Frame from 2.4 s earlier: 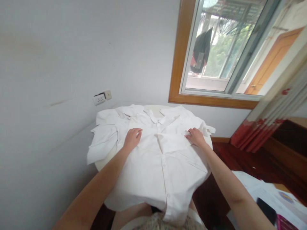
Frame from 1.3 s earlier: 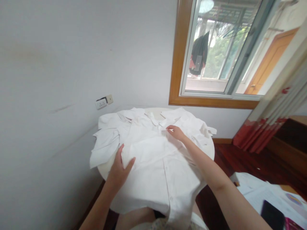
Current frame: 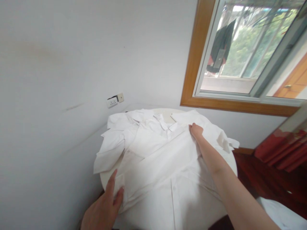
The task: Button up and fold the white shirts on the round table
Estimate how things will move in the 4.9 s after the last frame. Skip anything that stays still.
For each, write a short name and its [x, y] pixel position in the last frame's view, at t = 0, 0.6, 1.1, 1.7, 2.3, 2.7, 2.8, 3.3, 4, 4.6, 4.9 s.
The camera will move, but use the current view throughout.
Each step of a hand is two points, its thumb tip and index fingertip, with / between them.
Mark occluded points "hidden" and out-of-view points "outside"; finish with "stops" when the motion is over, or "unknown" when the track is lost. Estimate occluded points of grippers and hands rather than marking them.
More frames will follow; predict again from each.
white long-sleeved shirt: [166, 172] [168, 171] [168, 175] [168, 177] [170, 178] [171, 181] [170, 181] [169, 180] [168, 176] [165, 172] [165, 172]
left hand: [120, 189]/[114, 172] [155, 186]/[163, 172] [158, 183]/[165, 168] [140, 190]/[149, 177] [157, 204]/[165, 187] [155, 216]/[163, 195] [153, 219]/[161, 198] [144, 224]/[154, 201] [163, 175]/[168, 161] [163, 142]/[164, 136] [162, 140]/[159, 133]
right hand: [191, 125]/[194, 126] [180, 136]/[182, 130] [165, 156]/[165, 146] [185, 149]/[185, 142] [168, 173]/[166, 159] [173, 190]/[171, 171] [180, 187]/[177, 169] [196, 180]/[198, 166] [193, 170]/[194, 162] [166, 140]/[165, 135] [165, 140]/[165, 135]

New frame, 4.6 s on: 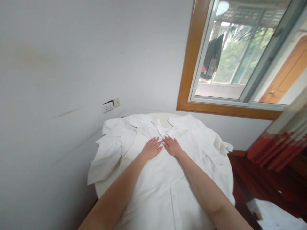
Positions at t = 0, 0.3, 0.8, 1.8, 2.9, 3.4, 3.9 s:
left hand: [162, 148]/[162, 141] [161, 145]/[157, 138] [155, 139]/[157, 133] [161, 137]/[161, 133] [162, 137]/[162, 132] [162, 144]/[164, 139] [153, 171]/[158, 165]
right hand: [164, 145]/[163, 140] [163, 145]/[163, 140] [163, 145]/[163, 140] [177, 128]/[179, 129] [169, 137]/[170, 132] [176, 146]/[172, 140] [183, 168]/[180, 160]

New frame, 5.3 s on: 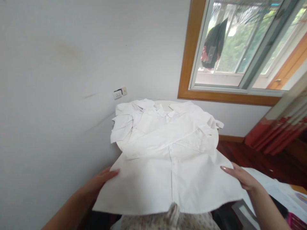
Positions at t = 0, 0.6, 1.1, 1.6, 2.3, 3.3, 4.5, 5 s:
white long-sleeved shirt: [169, 153] [170, 119] [168, 124] [167, 127] [167, 127] [166, 124] stops
left hand: [120, 170]/[125, 170] [137, 105]/[141, 101] [152, 113]/[150, 109] [165, 119]/[165, 116] [165, 119]/[165, 115] [165, 119]/[165, 116] [167, 130]/[168, 125] [151, 135]/[152, 127]
right hand: [221, 168]/[214, 167] [198, 109]/[196, 105] [189, 113]/[190, 112] [166, 119]/[166, 117] [169, 115]/[170, 112] [167, 125]/[168, 121] [172, 130]/[172, 125] [183, 133]/[182, 127]

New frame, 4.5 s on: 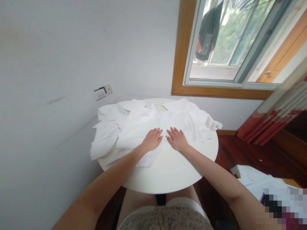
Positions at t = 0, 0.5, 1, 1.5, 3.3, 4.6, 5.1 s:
white long-sleeved shirt: [162, 130] [162, 128] [162, 128] [160, 126] [195, 114] [191, 111] [189, 111]
left hand: [161, 137]/[162, 130] [142, 145]/[143, 135] [134, 147]/[140, 143] [122, 142]/[126, 141] [175, 107]/[173, 105] [168, 150]/[174, 142] [147, 167]/[154, 155]
right hand: [167, 137]/[167, 131] [180, 140]/[179, 132] [188, 145]/[182, 140] [196, 141]/[191, 135] [202, 133]/[200, 132] [188, 124]/[186, 120] [188, 123]/[188, 119]

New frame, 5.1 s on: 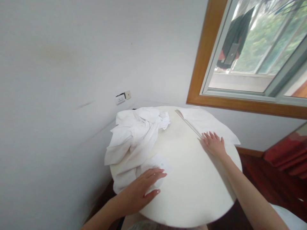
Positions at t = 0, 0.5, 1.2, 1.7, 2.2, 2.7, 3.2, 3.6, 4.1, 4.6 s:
crumpled white shirt: [140, 147] [139, 151] [143, 149] [154, 155] [162, 159] [180, 182] [178, 178] [179, 169] stops
left hand: [156, 190]/[165, 176] [141, 130]/[143, 125] [151, 118]/[150, 118] [184, 156]/[186, 149] [169, 133]/[169, 133] [181, 153]/[176, 157] [167, 143]/[169, 137] [156, 127]/[157, 128] [156, 133]/[154, 127] [154, 131]/[152, 129]
right hand: [204, 139]/[204, 134] [186, 143]/[184, 137] [181, 145]/[179, 141] [184, 139]/[183, 144] [193, 143]/[191, 144] [193, 137]/[191, 139] [190, 146]/[192, 146] [195, 138]/[194, 137] [198, 139]/[198, 134] [200, 139]/[199, 136]

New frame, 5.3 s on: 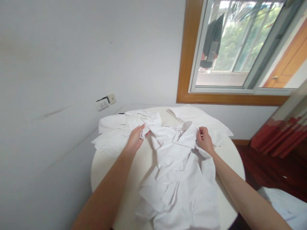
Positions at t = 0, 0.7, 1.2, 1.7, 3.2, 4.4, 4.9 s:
crumpled white shirt: [178, 172] [178, 173] [170, 162] [169, 161] [173, 164] [172, 174] [171, 180]
left hand: [145, 125]/[148, 125] [156, 138]/[155, 139] [132, 132]/[131, 130] [128, 129]/[127, 122] [165, 145]/[163, 144] [157, 142]/[152, 143] [154, 147]/[149, 145]
right hand: [198, 132]/[198, 130] [191, 136]/[191, 134] [203, 135]/[198, 128] [205, 135]/[200, 126] [236, 126]/[229, 126] [176, 146]/[178, 149] [176, 149]/[178, 150]

